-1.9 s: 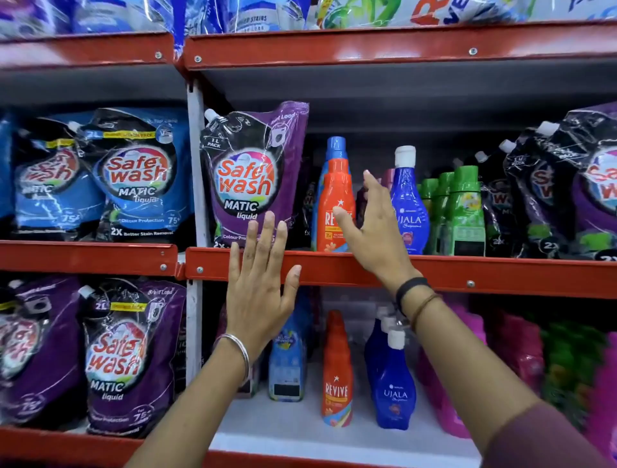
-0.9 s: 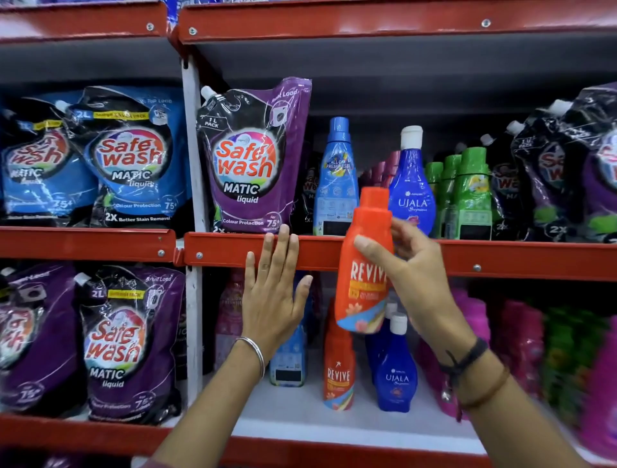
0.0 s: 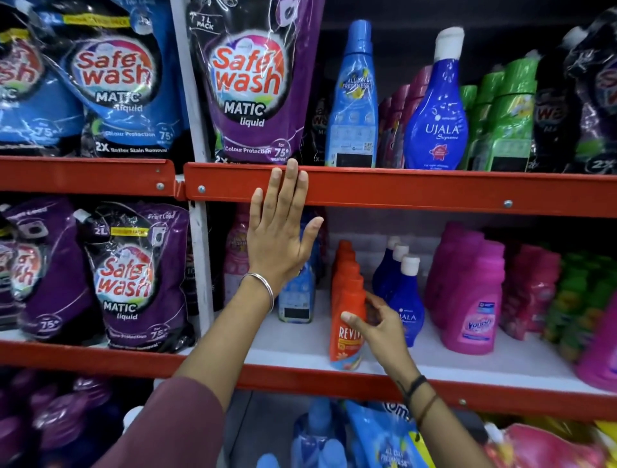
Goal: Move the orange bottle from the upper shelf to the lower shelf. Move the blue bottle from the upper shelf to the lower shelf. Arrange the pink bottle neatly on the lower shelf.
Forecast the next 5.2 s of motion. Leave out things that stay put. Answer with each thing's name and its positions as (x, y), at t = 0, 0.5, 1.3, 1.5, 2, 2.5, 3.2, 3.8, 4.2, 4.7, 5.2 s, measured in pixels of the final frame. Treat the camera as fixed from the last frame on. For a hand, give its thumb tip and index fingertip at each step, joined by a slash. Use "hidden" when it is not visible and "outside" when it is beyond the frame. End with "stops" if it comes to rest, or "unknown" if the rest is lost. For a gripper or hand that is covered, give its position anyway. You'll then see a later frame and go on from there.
blue Ujala bottle with white cap: (438, 108) (438, 108) (438, 108) (435, 111) (463, 90) (470, 201) (419, 318) (411, 322) (419, 319) stops
pink Vanish bottle: (603, 347) (603, 347) (603, 347) (603, 347) (603, 347) (603, 347) (603, 347) (603, 347) (603, 347) (603, 347) outside
left hand: (316, 214)/(296, 170) (317, 214)/(298, 171) (343, 213)/(315, 168) (346, 210)/(321, 166) (345, 211)/(321, 167) (347, 210)/(319, 167) (344, 210)/(319, 168) (344, 211)/(320, 170) (440, 287)/(428, 242) (480, 362)/(470, 319) (470, 357)/(471, 320)
right hand: (342, 317)/(356, 294) (342, 320)/(354, 292) (442, 112)/(472, 86) (432, 94)/(460, 80) (463, 55)/(470, 50) (470, 173)/(469, 159) (417, 308)/(421, 288) (410, 312)/(415, 292) (470, 309)/(472, 290) (613, 345)/outside (616, 308)/outside

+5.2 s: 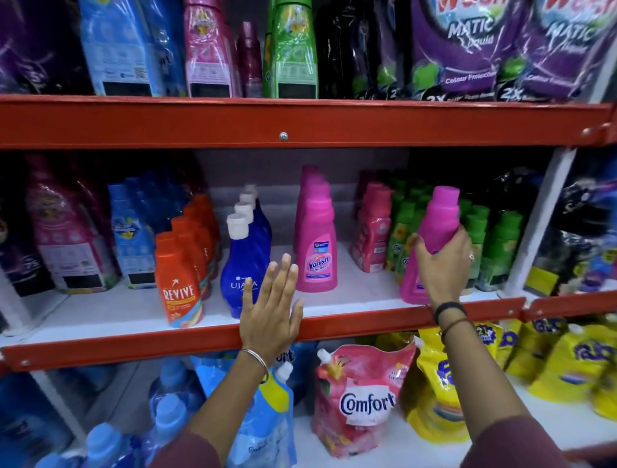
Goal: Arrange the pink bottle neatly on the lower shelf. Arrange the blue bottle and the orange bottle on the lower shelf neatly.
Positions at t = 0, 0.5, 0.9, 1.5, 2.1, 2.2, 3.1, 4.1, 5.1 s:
pink Vanish bottle: (431, 246) (385, 239) (319, 252) stops
left hand: (296, 296)/(289, 261) (257, 290)/(239, 259) (247, 293)/(225, 260) (269, 309)/(263, 272) (310, 273)/(305, 266) (310, 272)/(306, 265) (246, 285)/(254, 262) (212, 272)/(231, 269) (108, 282)/(159, 269)
right hand: (416, 234)/(456, 227) (366, 229)/(408, 216) (298, 242)/(341, 232) (349, 242)/(343, 247) (363, 261)/(337, 272) (362, 261)/(338, 272) (346, 282)/(332, 269) (277, 273)/(263, 271) (203, 280)/(195, 282)

